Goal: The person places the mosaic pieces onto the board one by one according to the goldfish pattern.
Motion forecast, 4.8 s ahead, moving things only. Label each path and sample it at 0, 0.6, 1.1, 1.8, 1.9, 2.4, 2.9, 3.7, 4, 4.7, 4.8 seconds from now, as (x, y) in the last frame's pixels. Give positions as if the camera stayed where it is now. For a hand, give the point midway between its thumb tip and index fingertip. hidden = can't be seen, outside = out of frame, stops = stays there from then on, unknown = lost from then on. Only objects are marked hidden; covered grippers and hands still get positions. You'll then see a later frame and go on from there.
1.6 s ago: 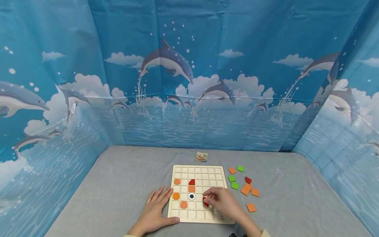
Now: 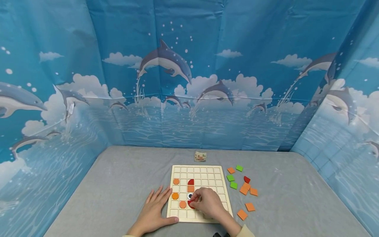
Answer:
right hand: (196, 204) (197, 204) (198, 205) (199, 206) (199, 206) (200, 207) (207, 201) (240, 204) (243, 210) (246, 211) (246, 210)

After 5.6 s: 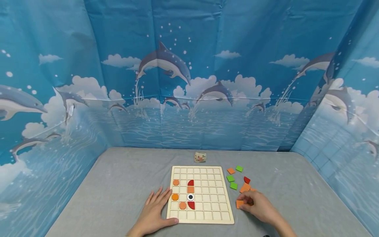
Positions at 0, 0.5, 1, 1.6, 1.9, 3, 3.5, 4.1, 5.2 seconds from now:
orange square mosaic piece: (240, 204) (240, 205) (236, 201) (221, 194) (211, 191) (199, 190) stops
right hand: (244, 205) (245, 204) (241, 200) (227, 192) (217, 189) (205, 188) stops

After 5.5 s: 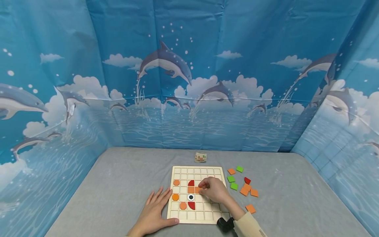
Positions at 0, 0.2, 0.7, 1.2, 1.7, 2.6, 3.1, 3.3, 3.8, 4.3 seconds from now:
right hand: (204, 190) (205, 190) (217, 188) (237, 201) (248, 209) (255, 212) (256, 214) (257, 214) (257, 213) (255, 209)

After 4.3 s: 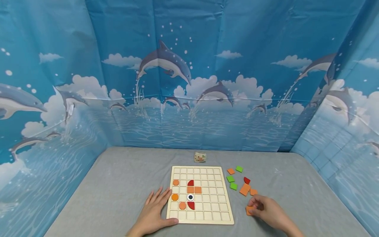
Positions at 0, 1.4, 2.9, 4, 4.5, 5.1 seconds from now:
orange square mosaic piece: (250, 211) (209, 192) (206, 190) stops
right hand: (254, 209) (214, 191) stops

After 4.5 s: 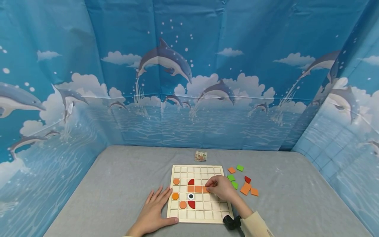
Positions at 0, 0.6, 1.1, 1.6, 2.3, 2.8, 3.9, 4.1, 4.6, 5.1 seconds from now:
orange square mosaic piece: (255, 192) (255, 192) (254, 192) (254, 191) (253, 194) (253, 196) (234, 197) (227, 195) (209, 192) (201, 193)
right hand: (212, 189) (214, 189) (233, 187) (254, 191) (259, 196) (258, 198) (240, 197) (233, 195) (215, 190) (208, 192)

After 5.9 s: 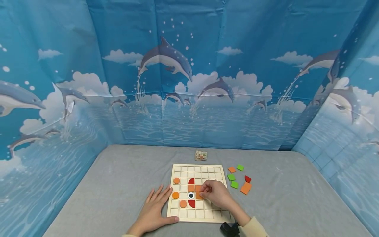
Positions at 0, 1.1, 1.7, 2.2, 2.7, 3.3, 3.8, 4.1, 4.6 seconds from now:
right hand: (206, 194) (206, 191) (206, 192) (217, 189) (236, 184) (247, 187) (250, 188) stops

